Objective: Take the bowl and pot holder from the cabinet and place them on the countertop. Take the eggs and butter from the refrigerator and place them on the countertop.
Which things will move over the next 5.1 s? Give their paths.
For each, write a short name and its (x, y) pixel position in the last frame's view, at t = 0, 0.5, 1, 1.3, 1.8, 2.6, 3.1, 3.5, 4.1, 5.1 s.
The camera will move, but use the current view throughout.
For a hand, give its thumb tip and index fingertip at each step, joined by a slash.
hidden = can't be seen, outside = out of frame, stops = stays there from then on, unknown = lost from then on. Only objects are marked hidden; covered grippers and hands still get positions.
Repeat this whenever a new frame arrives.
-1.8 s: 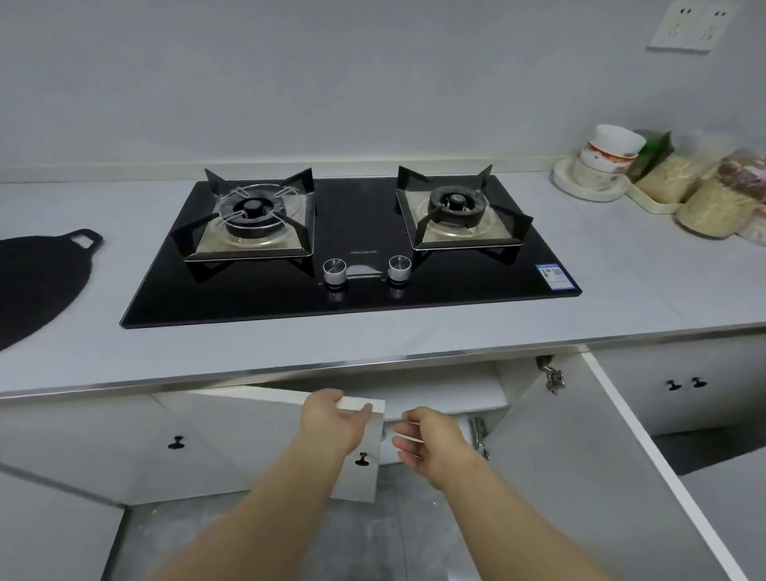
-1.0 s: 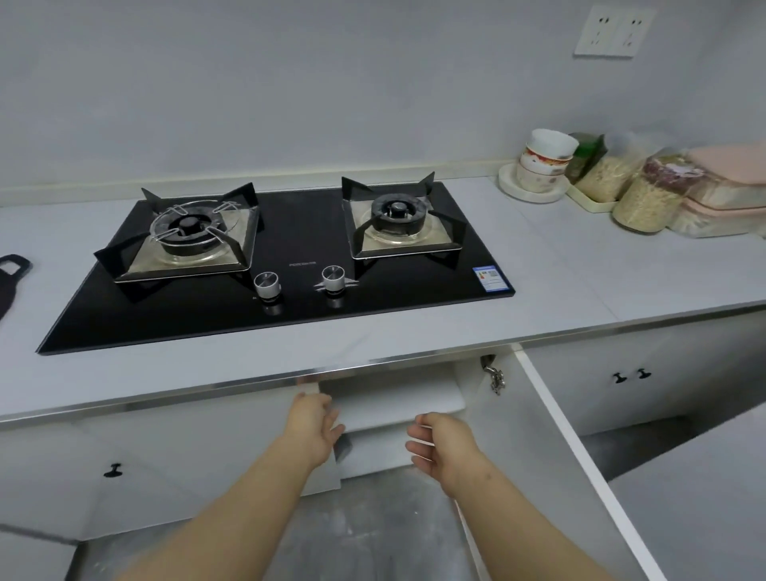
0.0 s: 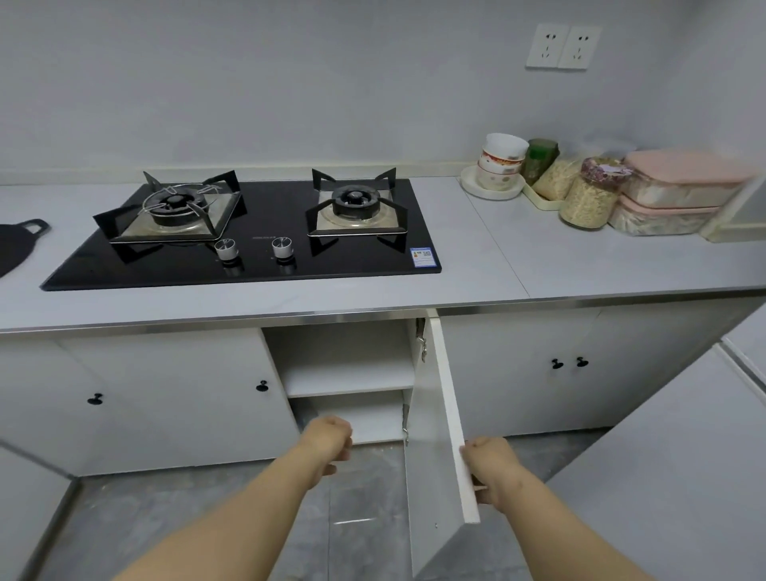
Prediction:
white cabinet door, right-hinged: (437, 446) (380, 423) (333, 371) (335, 361) (338, 350) (315, 343) hidden hidden hidden hidden
white refrigerator door: (750, 341) (750, 341) (750, 341) (750, 341) (750, 341) (750, 341) (750, 341) (750, 341) outside outside
left hand: (346, 428)/(355, 430) (290, 390)/(299, 393) (261, 364)/(254, 314) (254, 379)/(256, 320) (225, 346)/(247, 324) (306, 258)/(322, 258) (569, 217)/(584, 214) outside outside outside
right hand: (467, 459)/(458, 462) (354, 422)/(351, 428) (301, 346)/(290, 351) (294, 346)/(282, 341) (283, 324)/(286, 325) (370, 279)/(364, 280) (669, 249)/(653, 246) outside outside unknown

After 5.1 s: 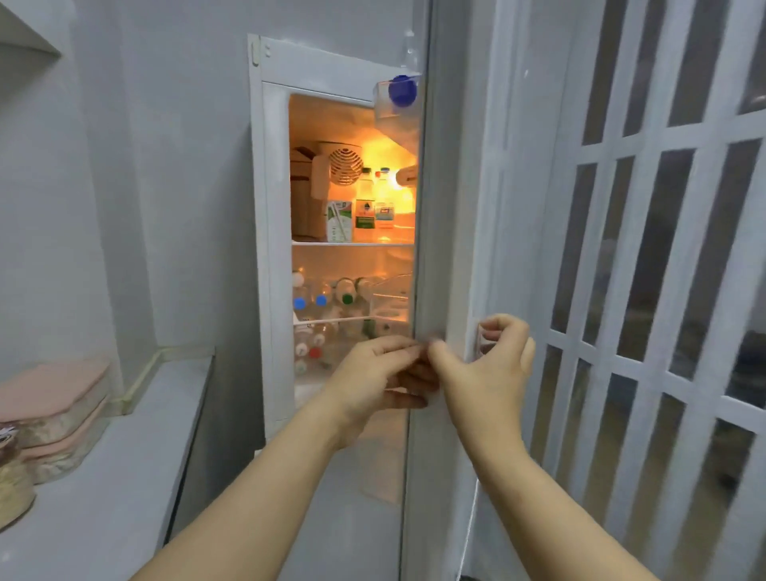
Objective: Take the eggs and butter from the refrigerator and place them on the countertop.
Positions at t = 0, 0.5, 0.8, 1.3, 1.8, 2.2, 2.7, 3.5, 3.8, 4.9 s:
white refrigerator door: (449, 305) (590, 322) (633, 310) (653, 288) (640, 284) (632, 274) stops
whitish egg: hidden hidden hidden (500, 276) (500, 276) (506, 276) (510, 281) stops
light brown egg: hidden hidden hidden (521, 280) (521, 280) (525, 281) (530, 284) (536, 284) stops
left hand: (418, 350)/(437, 359) (533, 359)/(553, 367) (545, 346)/(566, 352) (507, 303)/(517, 306) (501, 268)/(510, 269) (519, 269)/(524, 269) (526, 278)/(529, 280) (526, 283)/(531, 288) (527, 283)/(531, 288) (528, 277)/(536, 283)
right hand: (432, 338)/(478, 320) (718, 365)/outside (633, 356)/(634, 319) (589, 309)/(594, 296) (575, 284)/(584, 280) (540, 267)/(545, 268) (529, 276)/(546, 287) (533, 279)/(544, 290) stops

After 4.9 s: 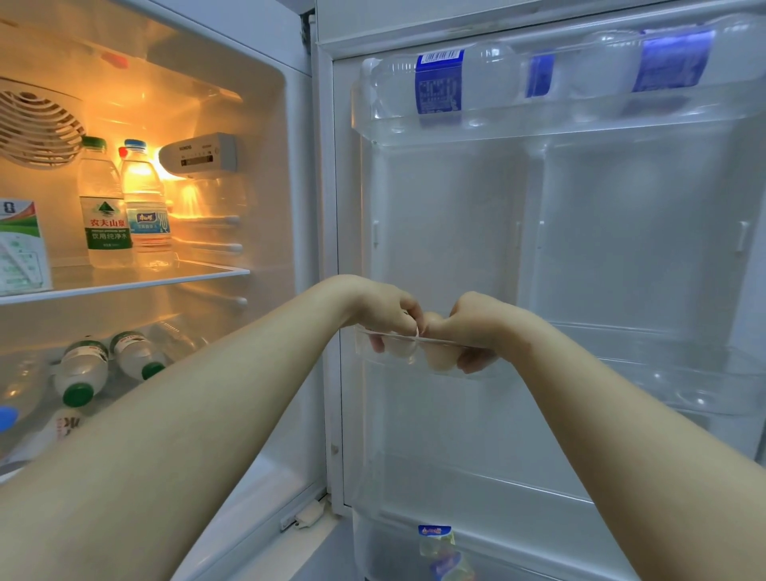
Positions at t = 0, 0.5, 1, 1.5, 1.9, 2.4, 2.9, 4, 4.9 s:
whitish egg: (401, 344) (404, 330) (402, 318) (405, 317) (404, 310) (374, 285) (243, 291) hidden hidden
light brown egg: (442, 352) (443, 342) (444, 330) (448, 324) (461, 300) (440, 281) (322, 289) hidden hidden
left hand: (414, 331)/(424, 335) (407, 317)/(419, 325) (415, 320)/(421, 314) (414, 316)/(417, 308) (414, 296)/(428, 304) (397, 273)/(398, 269) (254, 271)/(256, 263) unknown
right hand: (425, 333)/(441, 349) (425, 331)/(435, 337) (437, 313)/(430, 324) (419, 327)/(429, 329) (447, 294)/(440, 299) (430, 273)/(429, 272) (311, 273)/(312, 281) unknown

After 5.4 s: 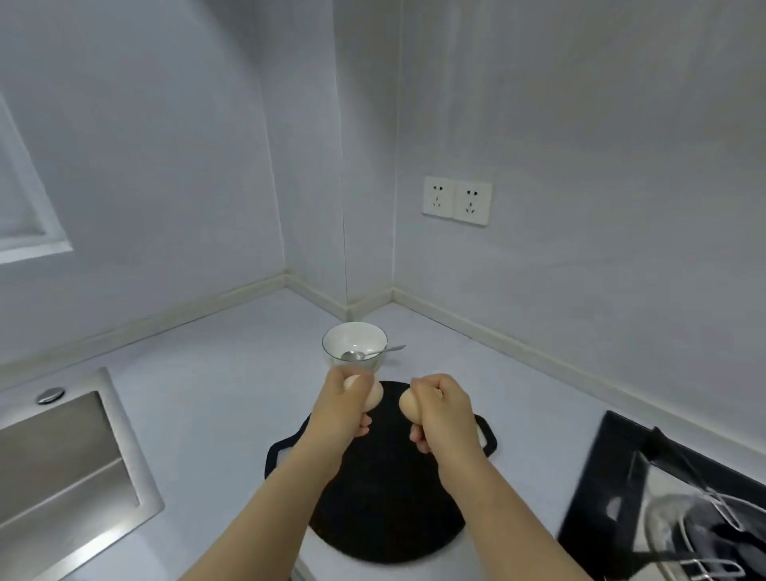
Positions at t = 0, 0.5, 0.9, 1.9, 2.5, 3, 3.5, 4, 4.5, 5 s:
whitish egg: (365, 392) (287, 364) (286, 374) (302, 365) (300, 364) (290, 356) (290, 356) hidden hidden hidden
light brown egg: (414, 404) (328, 374) (311, 369) (321, 361) (317, 361) (310, 356) (310, 356) hidden hidden hidden
left hand: (364, 370)/(370, 371) (300, 357)/(296, 357) (292, 369)/(284, 356) (307, 366)/(304, 349) (304, 366)/(298, 344) (296, 359)/(288, 335) (344, 360)/(342, 342) (638, 455)/(645, 447) unknown
right hand: (413, 381)/(410, 382) (316, 377)/(322, 365) (298, 372)/(311, 362) (314, 367)/(327, 351) (308, 365)/(328, 349) (313, 367)/(330, 346) (341, 368)/(362, 346) (648, 481)/(681, 473) unknown

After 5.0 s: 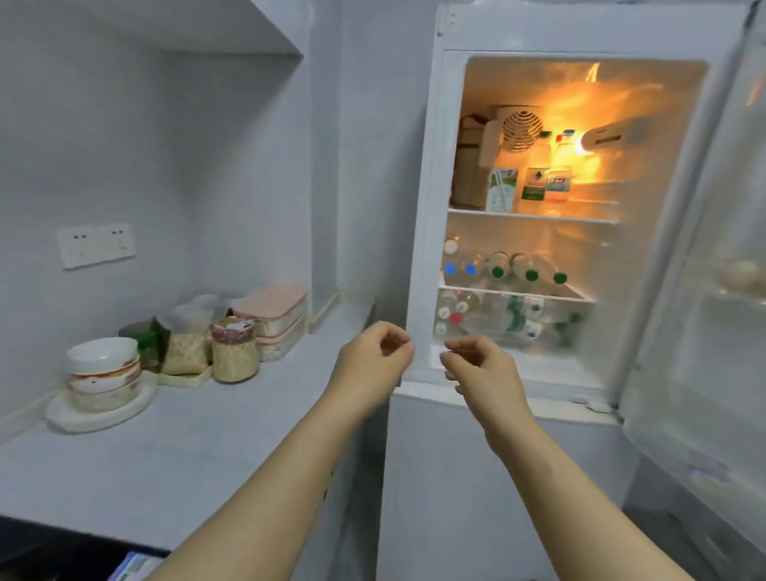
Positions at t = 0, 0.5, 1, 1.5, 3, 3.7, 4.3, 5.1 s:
beige egg: (739, 277) (739, 277) (739, 277) hidden hidden (765, 250) (639, 220) outside
brown egg: (759, 281) (759, 281) (759, 281) outside outside outside (716, 218) (93, 437)
left hand: (412, 337)/(413, 334) (608, 264)/(610, 263) (744, 226)/(764, 227) (759, 261)/outside outside/(765, 266) outside (653, 216)/(644, 205) outside
right hand: (442, 350)/(440, 340) (639, 264)/(636, 257) outside outside (763, 281)/outside outside (700, 214)/(714, 206) (55, 450)/(72, 413)

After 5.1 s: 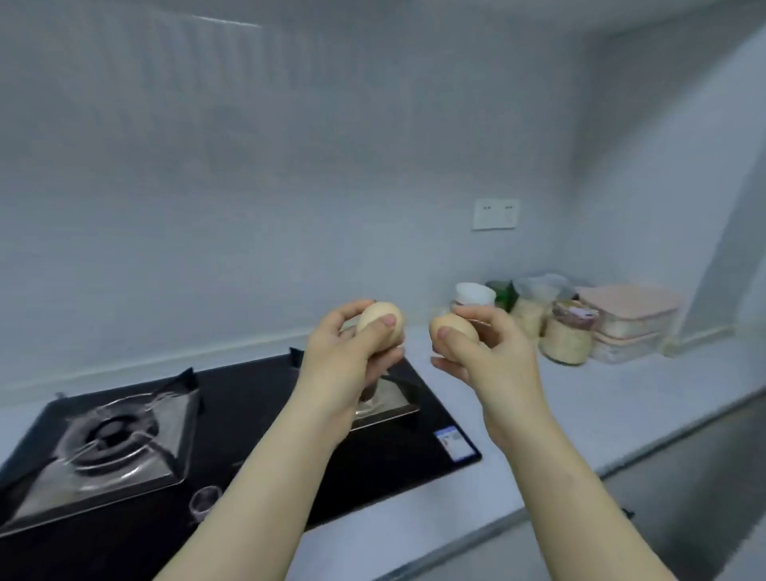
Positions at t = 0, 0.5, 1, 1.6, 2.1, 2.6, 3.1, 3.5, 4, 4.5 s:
beige egg: (379, 325) outside outside outside outside outside outside outside stops
brown egg: (452, 334) (77, 382) outside outside outside outside outside outside outside outside
left hand: (389, 315)/(379, 303) outside outside outside outside outside outside outside outside outside
right hand: (438, 329)/(451, 312) (47, 382)/(61, 359) outside outside outside outside outside outside outside outside

